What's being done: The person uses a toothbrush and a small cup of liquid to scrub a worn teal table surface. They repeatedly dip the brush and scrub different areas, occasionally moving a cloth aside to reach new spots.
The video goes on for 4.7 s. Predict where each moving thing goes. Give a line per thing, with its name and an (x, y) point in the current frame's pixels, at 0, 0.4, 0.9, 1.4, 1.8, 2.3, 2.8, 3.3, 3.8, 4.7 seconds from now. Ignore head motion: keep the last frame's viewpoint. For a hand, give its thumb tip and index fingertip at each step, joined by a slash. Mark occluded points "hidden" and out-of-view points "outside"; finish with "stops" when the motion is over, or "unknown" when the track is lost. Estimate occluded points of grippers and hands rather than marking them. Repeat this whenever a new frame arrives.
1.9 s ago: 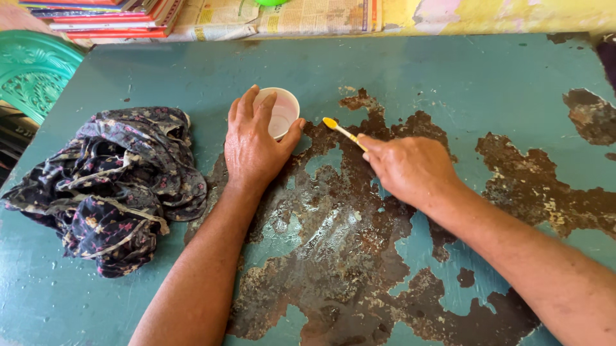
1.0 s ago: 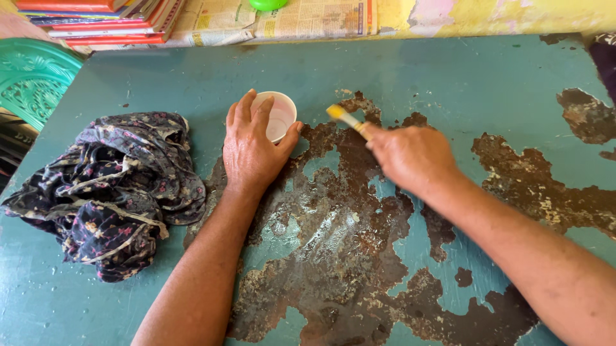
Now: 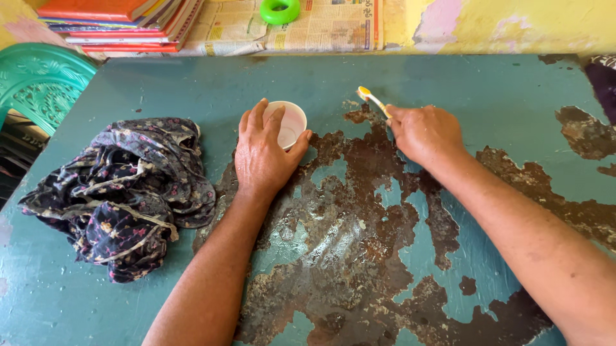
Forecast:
yellow and white toothbrush: (379, 105) (382, 93) (390, 84) (392, 75) (383, 70) (372, 65) (365, 65) (371, 66) (403, 70) (433, 75)
right hand: (387, 121)/(384, 109) (390, 113)/(388, 104) (393, 100)/(393, 92) (397, 91)/(397, 84) (389, 84)/(389, 80) (374, 84)/(380, 86) (364, 81)/(373, 87) (374, 81)/(376, 80) (405, 86)/(405, 76) (433, 96)/(434, 85)

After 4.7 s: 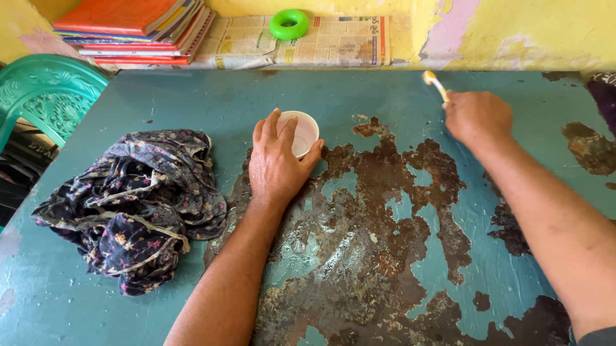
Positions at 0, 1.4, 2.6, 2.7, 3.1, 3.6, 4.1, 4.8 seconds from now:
yellow and white toothbrush: (441, 89) (429, 118) (405, 87) (435, 78) (377, 74) (351, 76) (338, 75) (323, 75)
right hand: (441, 110)/(442, 99) (449, 139)/(447, 128) (413, 103)/(418, 103) (436, 94)/(446, 98) (387, 85)/(390, 89) (356, 86)/(367, 93) (343, 88)/(354, 94) (327, 87)/(333, 88)

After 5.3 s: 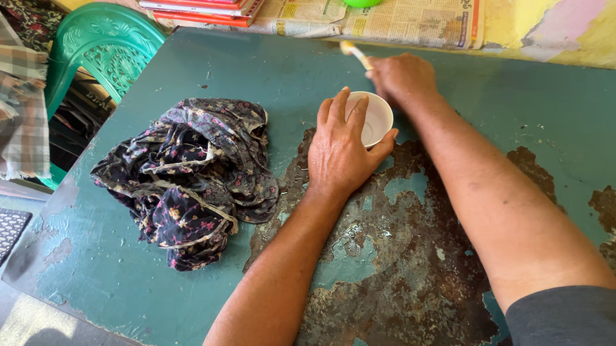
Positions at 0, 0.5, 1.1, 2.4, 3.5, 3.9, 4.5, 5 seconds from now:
yellow and white toothbrush: (362, 59) (356, 73) (409, 85) (474, 122) (412, 150) (428, 142) (342, 111) (312, 103)
small red and white cup: (369, 118) (369, 117) (369, 118) (366, 120) (319, 103) (287, 108) (293, 110) (269, 109)
left hand: (393, 134)/(362, 98) (394, 133)/(362, 95) (395, 135)/(366, 98) (394, 138)/(368, 98) (350, 113)/(318, 86) (315, 118)/(283, 91) (315, 132)/(281, 86) (288, 126)/(251, 87)
right hand: (369, 77)/(366, 68) (375, 89)/(368, 78) (418, 104)/(416, 93) (485, 148)/(481, 132) (430, 174)/(422, 157) (443, 164)/(440, 149) (361, 128)/(356, 119) (329, 121)/(324, 108)

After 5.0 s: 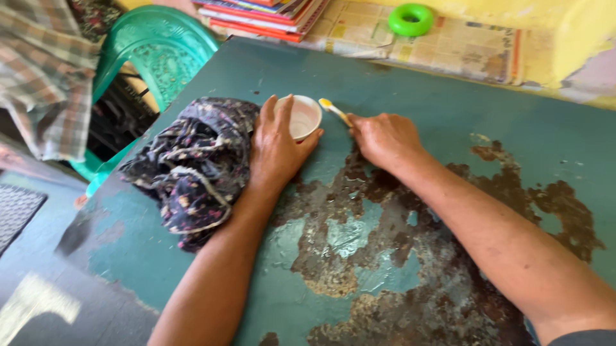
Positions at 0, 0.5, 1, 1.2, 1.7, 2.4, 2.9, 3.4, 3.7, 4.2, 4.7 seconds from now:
yellow and white toothbrush: (342, 116) (343, 91) (309, 86) (321, 70) (314, 68) (280, 64) (313, 74) (368, 97) (363, 105) (355, 118) (346, 132)
small red and white cup: (301, 117) (288, 112) (271, 110) (270, 110) (266, 99) (255, 96) (264, 98) stops
dark floral cloth: (197, 167) (197, 167) (197, 167) (197, 167) (197, 167) (197, 167) (191, 183) (214, 181) (273, 162) (437, 48) (474, 120)
left hand: (319, 134)/(290, 96) (306, 127)/(270, 91) (290, 122)/(252, 91) (287, 122)/(250, 91) (282, 111)/(247, 81) (277, 105)/(229, 74) (240, 137)/(194, 107) (253, 149)/(248, 126) (315, 132)/(312, 108) outside (480, 144)/(482, 109)
right hand: (356, 134)/(352, 122) (355, 110)/(351, 106) (324, 95)/(321, 94) (326, 82)/(332, 83) (316, 81)/(318, 80) (288, 74)/(290, 70) (320, 84)/(320, 84) (374, 110)/(376, 105) (371, 140)/(375, 135) (354, 149)/(350, 132) (358, 149)/(358, 135)

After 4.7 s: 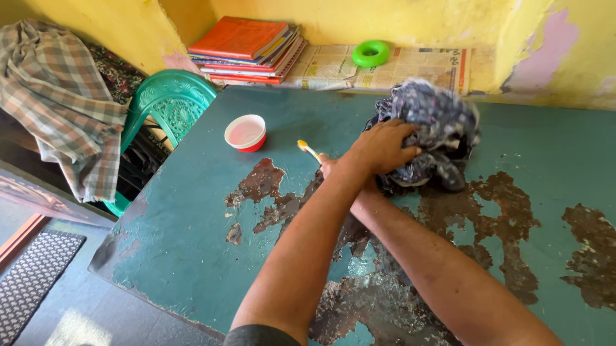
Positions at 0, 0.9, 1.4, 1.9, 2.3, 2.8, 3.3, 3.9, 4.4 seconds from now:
yellow and white toothbrush: (315, 155) (335, 144) (338, 145) (327, 153) (292, 175) (277, 162) (262, 136) (278, 109) (235, 115)
small red and white cup: (246, 134) (246, 134) (246, 134) (254, 138) (248, 139) (219, 150) stops
left hand: (417, 152)/(418, 125) (425, 141)/(413, 109) (287, 141)/(262, 111) (272, 147)/(238, 128) (262, 145)/(233, 130) (233, 158)/(202, 140) stops
right hand: (326, 167)/(325, 156) (343, 154)/(345, 148) (345, 159)/(349, 148) (342, 169)/(339, 160) (312, 190)/(304, 180) (295, 176)/(289, 165) (280, 147)/(280, 146) (283, 118)/(288, 119) (250, 121)/(250, 118)

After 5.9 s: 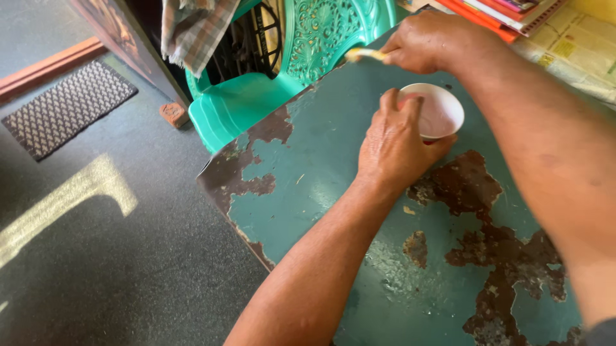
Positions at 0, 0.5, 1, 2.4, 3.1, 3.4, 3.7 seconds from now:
yellow and white toothbrush: (373, 55) (312, 100) (321, 99) (462, 107) (477, 94) (455, 83) (406, 96)
small red and white cup: (431, 112) hidden hidden (438, 113) (396, 98) (382, 88) (385, 90)
left hand: (451, 141)/(420, 98) (456, 151)/(428, 97) (456, 140)/(443, 109) (460, 142)/(412, 73) (424, 118)/(367, 68) (410, 106)/(352, 59) (413, 105)/(355, 56)
right hand: (389, 61)/(381, 57) (332, 105)/(326, 100) (336, 105)/(333, 104) (486, 122)/(474, 108) (484, 114)/(481, 101) (465, 101)/(461, 88) (411, 101)/(411, 91)

